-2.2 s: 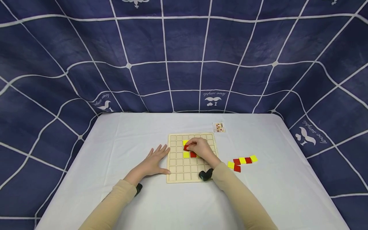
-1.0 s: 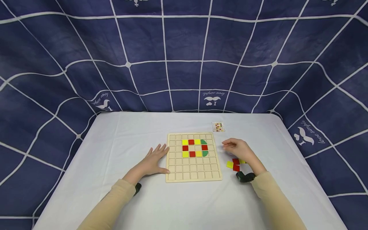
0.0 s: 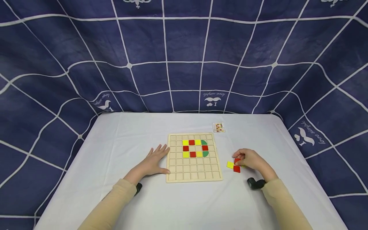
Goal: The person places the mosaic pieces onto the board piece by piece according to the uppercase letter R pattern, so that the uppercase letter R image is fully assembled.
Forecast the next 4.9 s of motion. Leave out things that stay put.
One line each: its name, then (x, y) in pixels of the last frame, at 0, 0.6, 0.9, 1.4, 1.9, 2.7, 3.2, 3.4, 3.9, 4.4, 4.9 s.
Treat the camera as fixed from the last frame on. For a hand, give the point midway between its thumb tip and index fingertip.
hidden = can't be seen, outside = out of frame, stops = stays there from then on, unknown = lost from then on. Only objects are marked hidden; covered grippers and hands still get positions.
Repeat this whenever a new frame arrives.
red square tile: (237, 160) (214, 152) (195, 157) (186, 160) stops
yellow square tile: (230, 165) (230, 165) (230, 165) (230, 165) (230, 165) (230, 165) (230, 165) (230, 165) (214, 158) (191, 164) (186, 167)
right hand: (234, 163) (212, 154) (193, 158) (183, 162) (183, 162) (227, 159) (228, 168) (227, 169) (212, 162) (189, 166) (184, 169)

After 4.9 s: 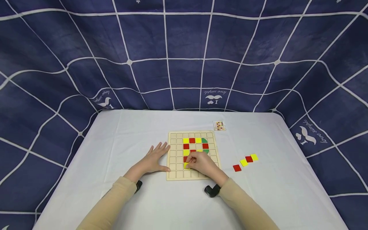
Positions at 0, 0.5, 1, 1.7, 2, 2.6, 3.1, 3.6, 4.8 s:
red square tile: (237, 168) (237, 168) (237, 168) (236, 166) (233, 165) (203, 163) (188, 170) (187, 173) (187, 174)
right hand: (184, 168) (186, 168) (219, 159) (233, 169) (229, 168) (199, 166) (184, 174) (183, 175) (214, 157)

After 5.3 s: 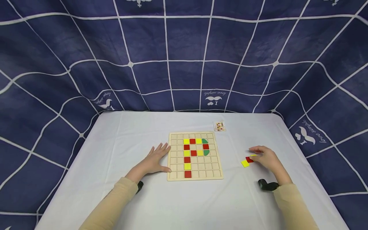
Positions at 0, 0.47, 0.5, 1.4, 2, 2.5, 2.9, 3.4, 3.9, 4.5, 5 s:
yellow square tile: (254, 156) (254, 156) (254, 156) (220, 156) (194, 159) stops
red square tile: (249, 160) (249, 160) (249, 160) (249, 160) (249, 160) (249, 160) (249, 160) (246, 159) (246, 157) (226, 153) (203, 164)
right hand: (250, 156) (253, 159) (253, 159) (219, 156) (192, 160) (193, 160) (217, 150) (242, 155) (245, 160) (223, 156) (201, 166)

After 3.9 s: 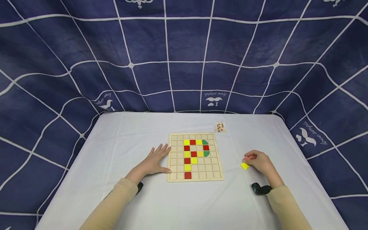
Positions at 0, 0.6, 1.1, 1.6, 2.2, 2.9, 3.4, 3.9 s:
red square tile: (247, 158) (227, 154) (203, 165) stops
yellow square tile: (244, 166) (244, 166) (244, 166) (244, 166) (244, 165) (244, 164) (237, 163) (213, 170)
right hand: (245, 161) (224, 157) (201, 167) (198, 168) (221, 157) (242, 167) (236, 166) (211, 172)

